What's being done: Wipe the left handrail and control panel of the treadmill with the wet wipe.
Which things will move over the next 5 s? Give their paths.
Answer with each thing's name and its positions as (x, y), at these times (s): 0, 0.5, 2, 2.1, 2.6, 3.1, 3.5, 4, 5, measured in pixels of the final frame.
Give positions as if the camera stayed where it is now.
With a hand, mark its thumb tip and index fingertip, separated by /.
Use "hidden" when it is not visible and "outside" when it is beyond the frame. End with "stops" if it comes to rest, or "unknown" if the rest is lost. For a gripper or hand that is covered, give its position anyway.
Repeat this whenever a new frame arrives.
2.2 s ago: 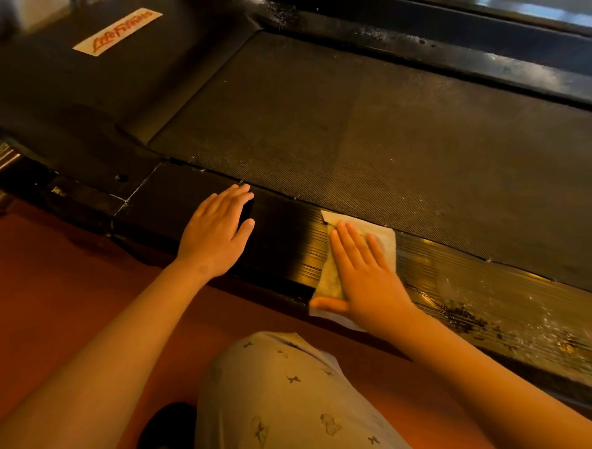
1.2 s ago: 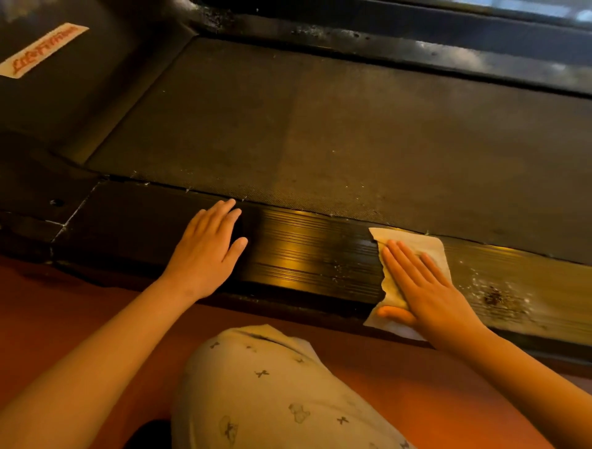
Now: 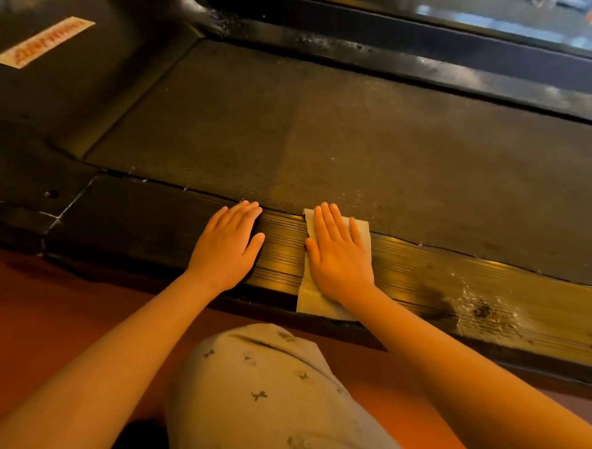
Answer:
white wet wipe: (336, 265) (333, 263) (399, 299) (402, 291) (398, 287) (414, 290) (416, 292) (354, 283) (427, 302)
left hand: (261, 229)/(260, 203) (263, 235)/(260, 204) (327, 239)/(316, 220) (326, 238)/(316, 217) (330, 230)/(318, 216) (334, 244)/(310, 229) (332, 244)/(313, 223) (318, 236)/(317, 220) (348, 248)/(342, 224)
right hand: (308, 236)/(319, 206) (302, 232)/(313, 204) (371, 282)/(375, 250) (374, 279)/(379, 248) (369, 269)/(375, 235) (387, 279)/(391, 251) (392, 262)/(400, 233) (332, 277)/(334, 253) (405, 291)/(410, 262)

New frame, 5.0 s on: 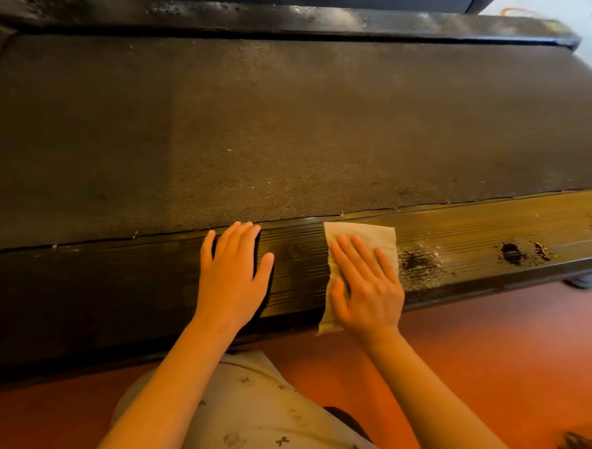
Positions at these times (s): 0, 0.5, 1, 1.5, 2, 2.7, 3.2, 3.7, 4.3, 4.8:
white wet wipe: (360, 275) (450, 259) (444, 258) (363, 267) (416, 261) (409, 258) (416, 259) (439, 252) (413, 259) (378, 264)
left hand: (269, 251)/(257, 224) (303, 246)/(288, 225) (302, 247)/(289, 224) (299, 247)/(286, 224) (300, 246)/(287, 226) (299, 248)/(287, 223) stops
right hand: (337, 272)/(335, 239) (434, 247)/(437, 216) (423, 241)/(422, 211) (343, 261)/(336, 231) (394, 247)/(394, 215) (388, 242)/(378, 212) (389, 244)/(392, 211) (418, 233)/(412, 201) (400, 242)/(390, 212) (364, 255)/(360, 219)

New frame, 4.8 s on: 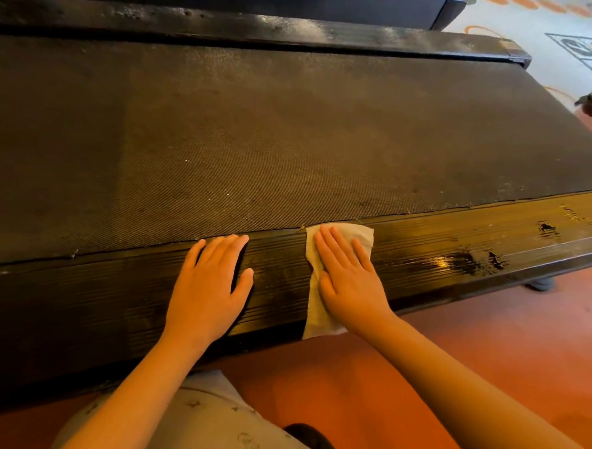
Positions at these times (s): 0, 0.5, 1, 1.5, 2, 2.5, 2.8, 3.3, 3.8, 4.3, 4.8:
white wet wipe: (337, 278) (386, 268) (437, 265) (435, 262) (435, 259) (494, 245) (446, 259) (473, 253) (443, 259) (451, 263) (473, 239)
left hand: (250, 268)/(245, 236) (251, 267)/(246, 238) (251, 264)/(245, 235) (259, 266)/(246, 233) (288, 245)/(275, 235) (390, 242)/(377, 222) (392, 243)/(378, 224) (389, 245)/(375, 228) (386, 251)/(372, 229) (412, 218)/(396, 219) (439, 212)/(417, 199)
right hand: (322, 269)/(319, 232) (371, 267)/(371, 229) (434, 257)/(430, 226) (417, 253)/(407, 224) (417, 243)/(411, 217) (477, 230)/(474, 206) (426, 245)/(430, 219) (454, 232)/(466, 214) (428, 239)/(445, 222) (437, 238)/(459, 231) (462, 216)/(483, 209)

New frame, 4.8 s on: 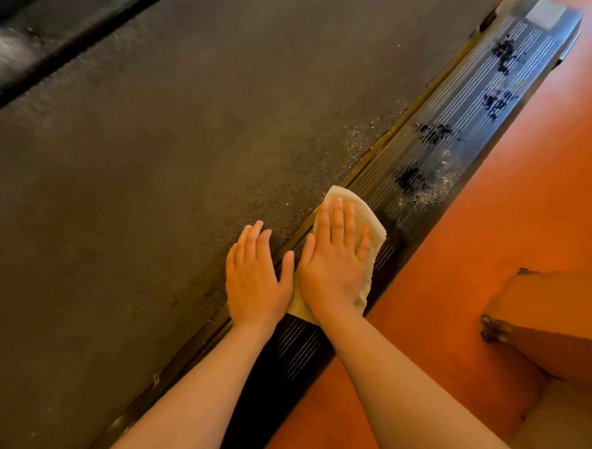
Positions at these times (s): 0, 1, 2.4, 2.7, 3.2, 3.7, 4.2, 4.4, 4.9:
white wet wipe: (339, 254) (341, 262) (392, 238) (360, 279) (344, 288) (354, 227) (366, 221) (362, 235) (382, 229)
left hand: (288, 251)/(267, 231) (290, 250)/(267, 231) (330, 231)/(321, 216) (333, 230)/(325, 216) (299, 243)/(308, 220) (300, 246)/(307, 220) (305, 245)/(308, 220) (303, 244)/(306, 219) (334, 210)/(329, 201)
right hand: (316, 234)/(334, 203) (316, 236)/(330, 208) (397, 210)/(439, 202) (362, 255)/(402, 242) (323, 267)/(349, 241) (322, 205)/(333, 186) (341, 200)/(357, 176) (338, 215)/(354, 189) (360, 208)/(377, 185)

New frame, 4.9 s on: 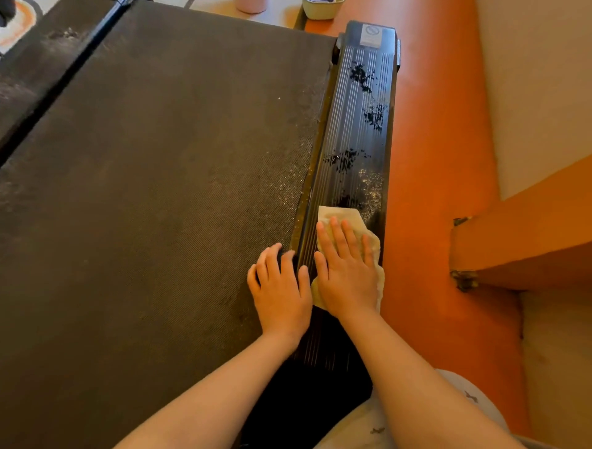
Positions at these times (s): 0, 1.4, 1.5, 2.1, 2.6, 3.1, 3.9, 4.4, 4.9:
white wet wipe: (348, 259) (359, 239) (360, 227) (368, 168) (368, 182) (362, 265) (369, 195) (342, 195) (339, 204)
right hand: (321, 252)/(323, 223) (338, 229)/(351, 203) (339, 218)/(353, 193) (349, 156)/(359, 138) (352, 174)/(366, 152) (339, 251)/(376, 224) (347, 182)/(382, 162) (306, 191)/(322, 162) (308, 202)/(309, 177)

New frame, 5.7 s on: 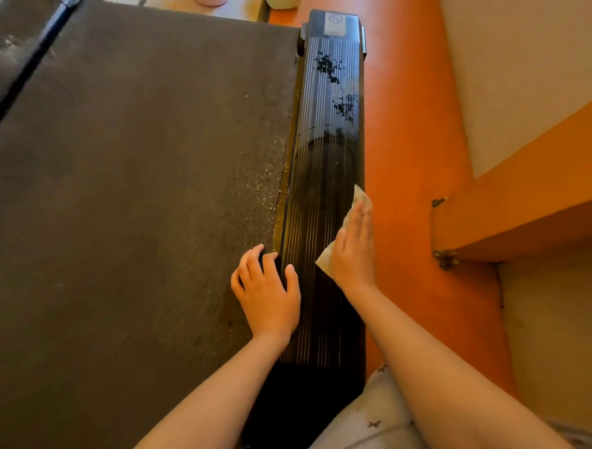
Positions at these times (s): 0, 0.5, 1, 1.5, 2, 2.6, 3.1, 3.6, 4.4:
white wet wipe: (349, 238) (345, 250) (348, 180) (349, 114) (339, 147) (336, 142) (335, 92) (335, 104) (314, 119)
left hand: (288, 265)/(278, 257) (289, 260)/(278, 251) (298, 165)/(287, 160) (299, 152)/(286, 149) (294, 154)/(285, 151) (298, 155)/(290, 150) (299, 155)/(290, 154) (298, 152)/(289, 154) (288, 161)/(288, 156)
right hand: (344, 225)/(363, 197) (338, 239)/(359, 214) (343, 165)/(363, 146) (344, 101)/(361, 83) (320, 151)/(326, 129) (317, 141)/(321, 119) (319, 82)/(325, 61) (309, 100)/(319, 81) (287, 117)/(290, 91)

